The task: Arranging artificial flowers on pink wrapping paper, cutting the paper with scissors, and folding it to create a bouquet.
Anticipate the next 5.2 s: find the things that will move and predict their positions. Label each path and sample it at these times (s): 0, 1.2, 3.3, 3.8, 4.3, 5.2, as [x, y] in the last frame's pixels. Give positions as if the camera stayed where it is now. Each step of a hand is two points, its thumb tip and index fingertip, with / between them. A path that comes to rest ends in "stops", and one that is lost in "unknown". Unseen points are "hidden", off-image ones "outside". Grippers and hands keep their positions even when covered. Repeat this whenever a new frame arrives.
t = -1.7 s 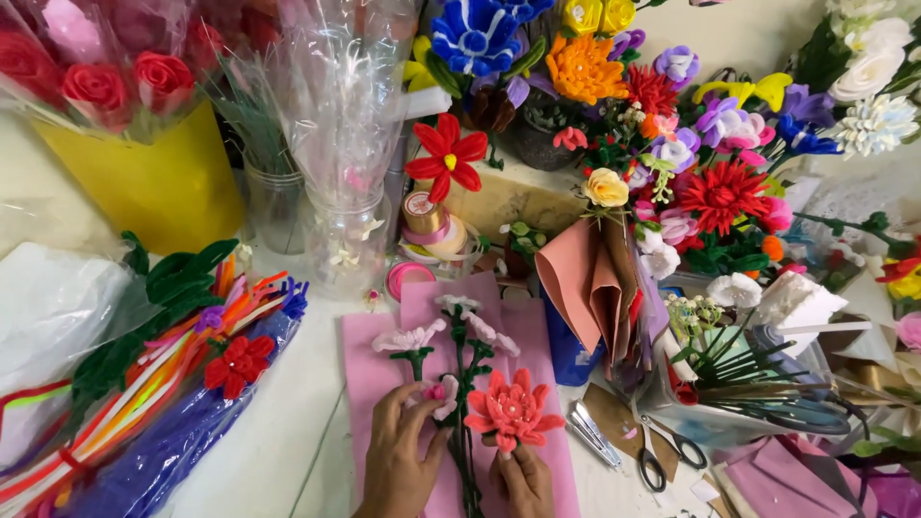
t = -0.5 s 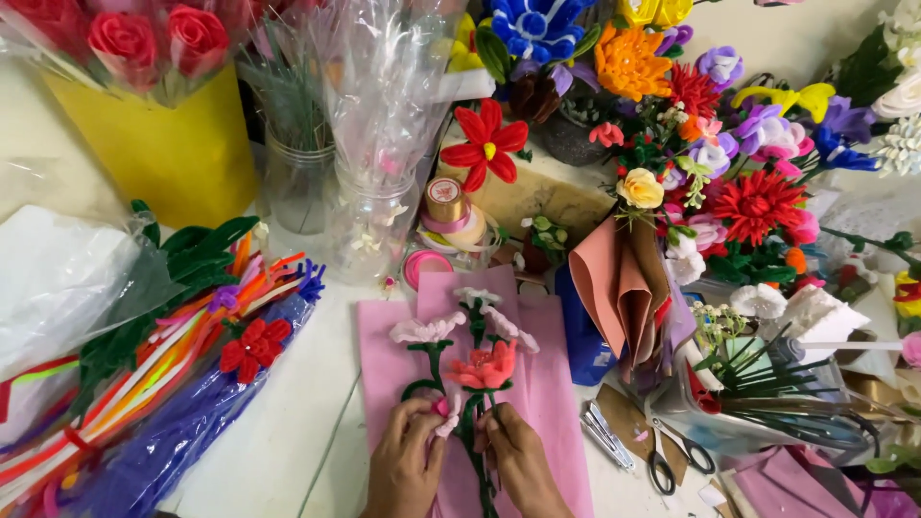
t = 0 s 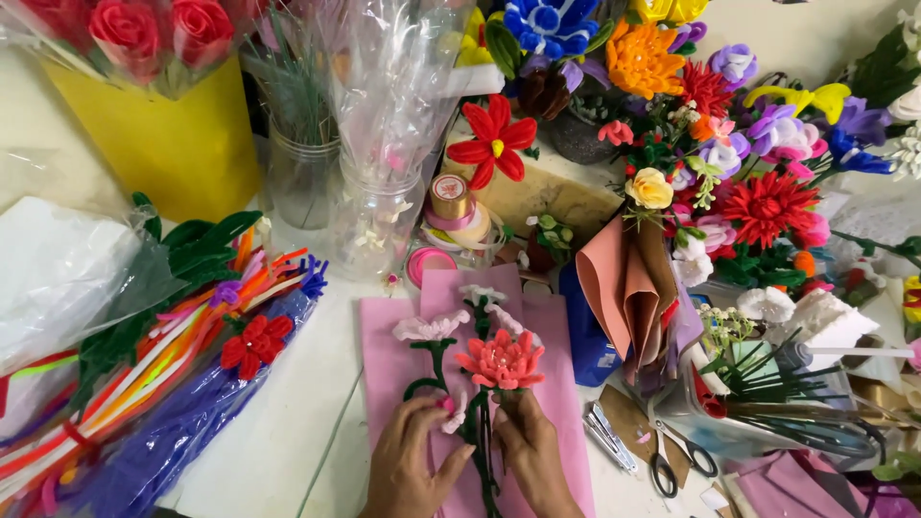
coral pipe-cleaner flower: [502, 363] [499, 406] hidden hidden [452, 437] [543, 383]
left hand: [466, 439]/[446, 410] [480, 413]/[476, 413] unknown
right hand: [494, 411]/[494, 410] [477, 427]/[478, 436] unknown

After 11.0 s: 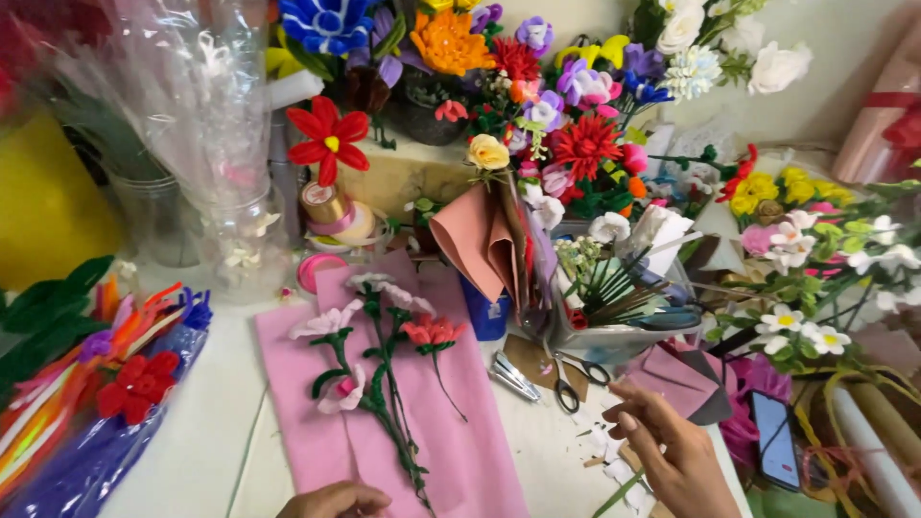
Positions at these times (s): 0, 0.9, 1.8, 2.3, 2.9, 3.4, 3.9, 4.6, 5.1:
coral pipe-cleaner flower: [433, 335] [431, 338] [423, 334] [418, 349] [379, 357] [384, 352] [381, 357] [359, 369] [338, 371]
green floral stem wire: hidden hidden hidden [474, 437] [424, 454] [432, 466] [434, 470] [410, 417] [387, 426]
left hand: outside/[387, 501] [443, 373]/[425, 377] [437, 375]/[438, 388] [437, 387]/[439, 394] [407, 390]/[409, 409] [411, 388]/[415, 385] [412, 393]/[410, 402] [399, 400]/[405, 390] [375, 401]/[391, 402]
right hand: [624, 415]/[610, 389] [655, 263]/[647, 248] outside [460, 350]/[459, 364] [412, 430]/[419, 443] [417, 425]/[427, 442] [410, 420]/[410, 445] [411, 429]/[420, 434] [385, 438]/[387, 448]

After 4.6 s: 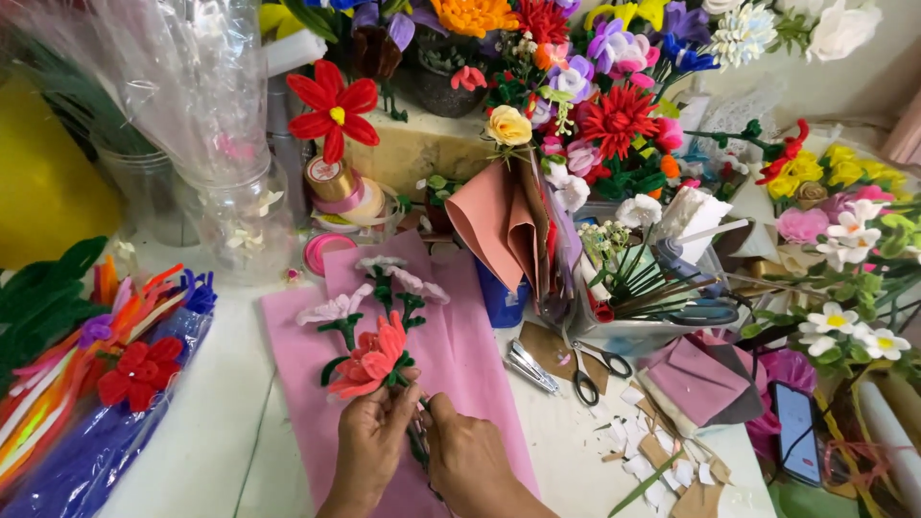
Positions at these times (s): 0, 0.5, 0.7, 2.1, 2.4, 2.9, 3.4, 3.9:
coral pipe-cleaner flower: [371, 360] [357, 361] [278, 368] hidden [532, 329] [450, 344] [457, 357] [480, 368]
green floral stem wire: [423, 407] [400, 418] [383, 462] hidden hidden [412, 478] [402, 483] [399, 492]
left hand: [413, 391]/[419, 380] [388, 392]/[404, 392] [317, 389]/[340, 396] unknown
right hand: [424, 420]/[434, 424] [398, 430]/[400, 440] [416, 345]/[410, 357] [422, 255]/[416, 229] [538, 372]/[512, 355] [549, 381]/[517, 375] [532, 382]/[525, 382] [488, 428]/[493, 420]

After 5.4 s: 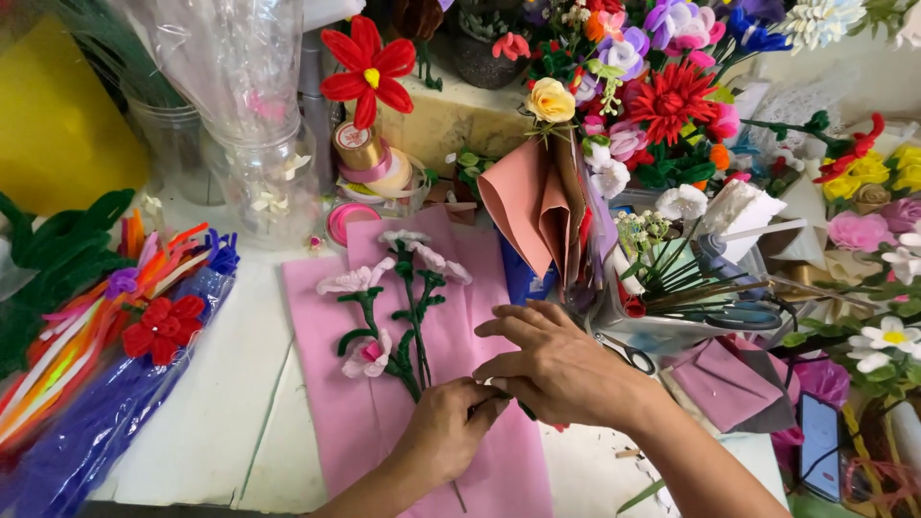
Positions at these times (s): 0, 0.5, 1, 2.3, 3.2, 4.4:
coral pipe-cleaner flower: [547, 410] [538, 421] [538, 430] [536, 430] [503, 372] [518, 365]
green floral stem wire: hidden [375, 462] [378, 456] [373, 452] hidden [429, 470]
left hand: [505, 401]/[509, 401] [505, 418]/[499, 422] [506, 422]/[498, 429] [498, 423]/[493, 424] [475, 386]/[479, 387] [494, 388]/[488, 407]
right hand: [493, 380]/[480, 380] [491, 367]/[486, 390] [513, 394]/[524, 399] [515, 395]/[503, 385] [519, 403]/[506, 380] [496, 396]/[504, 417]

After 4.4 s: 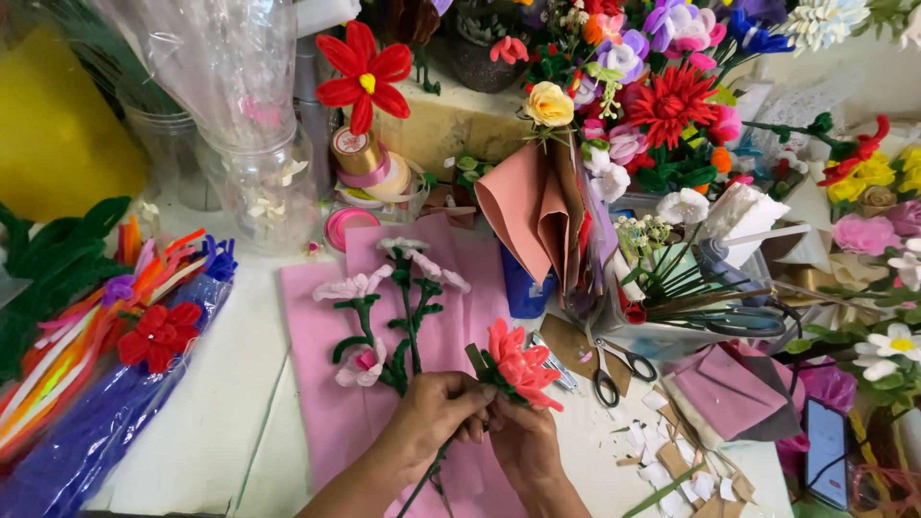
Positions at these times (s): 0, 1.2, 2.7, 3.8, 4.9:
coral pipe-cleaner flower: [518, 366] [521, 348] [506, 358] [502, 343] [519, 342]
green floral stem wire: [429, 472] [442, 481] [440, 457] [440, 476] [466, 452]
left hand: [494, 389]/[488, 409] [497, 379]/[491, 380] [487, 388]/[483, 404] [494, 381]/[505, 400] [497, 372]/[502, 390]
right hand: [496, 397]/[504, 418] [502, 378]/[517, 405] [496, 395]/[520, 412] [499, 384]/[503, 391] [505, 376]/[493, 381]

